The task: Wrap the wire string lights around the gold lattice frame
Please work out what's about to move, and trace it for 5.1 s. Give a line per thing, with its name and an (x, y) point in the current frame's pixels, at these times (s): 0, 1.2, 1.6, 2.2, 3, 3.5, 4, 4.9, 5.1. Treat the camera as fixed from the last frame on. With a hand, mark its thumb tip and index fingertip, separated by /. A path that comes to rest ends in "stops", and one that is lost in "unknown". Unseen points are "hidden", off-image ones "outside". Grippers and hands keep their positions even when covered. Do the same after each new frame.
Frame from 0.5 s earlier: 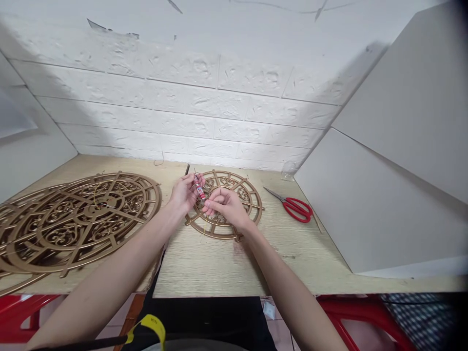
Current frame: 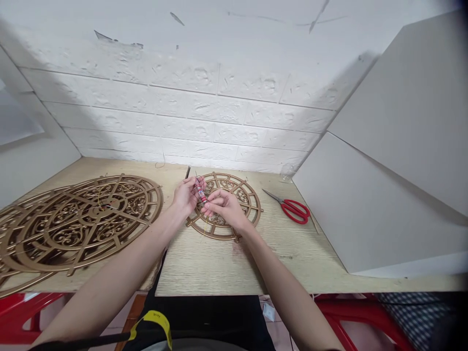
right hand: (203, 206)/(209, 201) (204, 208)/(197, 205) (205, 206)/(197, 201) (205, 205)/(210, 202) (202, 206)/(205, 209) (204, 204)/(206, 211) (204, 205)/(197, 202) (204, 206)/(198, 200) (206, 202)/(204, 196)

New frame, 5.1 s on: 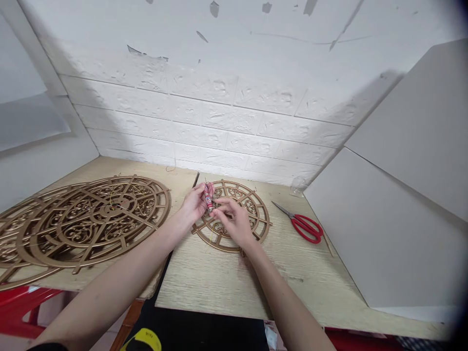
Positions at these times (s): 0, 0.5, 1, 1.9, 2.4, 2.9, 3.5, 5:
thin wire string lights: (213, 208) (215, 204) (212, 209) (212, 210) (209, 210) (210, 211) (234, 197) (236, 192)
right hand: (214, 209)/(213, 203) (217, 206)/(218, 210) (212, 210)/(212, 212) (210, 214)/(212, 207) (209, 215)/(203, 210) (211, 214)/(201, 209) (249, 188)/(244, 183) (252, 191)/(249, 190)

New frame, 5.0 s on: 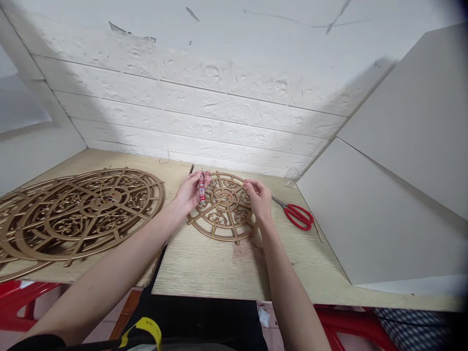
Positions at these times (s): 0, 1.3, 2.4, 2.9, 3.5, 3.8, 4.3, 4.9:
thin wire string lights: (230, 183) (215, 194) (223, 191) (220, 196) (228, 188) (231, 183) stops
right hand: (246, 182)/(243, 181) (225, 198)/(216, 198) (225, 192)/(224, 193) (225, 199)/(219, 200) (233, 187)/(233, 186) (259, 177)/(261, 174) (276, 176)/(275, 174) (261, 179)/(261, 178)

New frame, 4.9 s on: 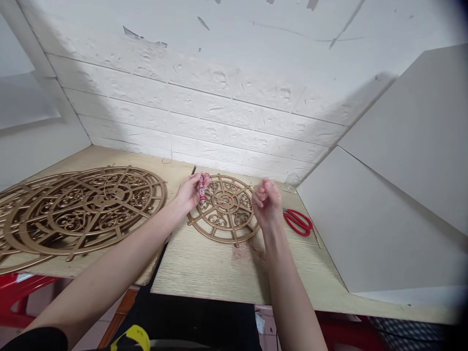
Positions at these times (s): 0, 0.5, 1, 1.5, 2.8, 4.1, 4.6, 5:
thin wire string lights: (236, 186) (207, 201) (206, 202) (207, 203) (206, 201) (214, 199) (218, 195) (222, 192)
right hand: (263, 183)/(263, 182) (210, 204)/(206, 204) (208, 205)/(205, 207) (209, 203)/(207, 205) (207, 206)/(200, 199) (215, 200)/(213, 201) (220, 196)/(217, 197) (226, 191)/(224, 193)

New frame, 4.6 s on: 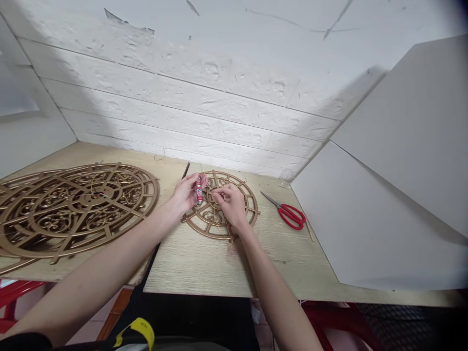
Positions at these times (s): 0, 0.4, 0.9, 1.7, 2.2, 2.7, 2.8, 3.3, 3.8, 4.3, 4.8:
thin wire string lights: (212, 191) (216, 188) (214, 191) (220, 192) (217, 190) (212, 192) (212, 190) (211, 197) (224, 183) (234, 182) (238, 182)
right hand: (214, 193)/(212, 194) (220, 187)/(218, 189) (216, 191)/(214, 192) (230, 192)/(227, 189) (223, 190)/(222, 191) (216, 193)/(214, 191) (220, 192)/(218, 184) (216, 200)/(211, 200) (250, 176)/(250, 176) (274, 174)/(275, 174) (287, 173)/(287, 176)

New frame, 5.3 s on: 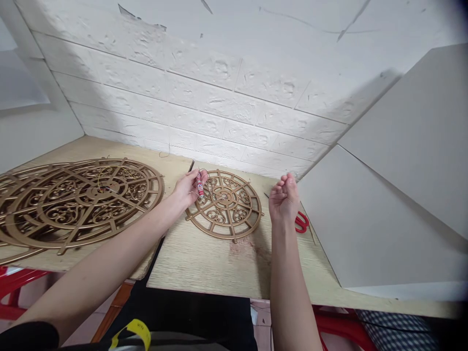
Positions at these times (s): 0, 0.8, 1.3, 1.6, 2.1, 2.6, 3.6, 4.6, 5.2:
thin wire string lights: (243, 181) (205, 199) (206, 198) (208, 198) (220, 187) (221, 189) (212, 193) (221, 186) (225, 185)
right hand: (287, 175)/(288, 175) (203, 201)/(205, 203) (203, 199)/(206, 194) (208, 200)/(205, 196) (232, 183)/(233, 178) (232, 190)/(224, 190) (212, 194)/(209, 197) (230, 186)/(225, 184) (236, 184)/(237, 181)

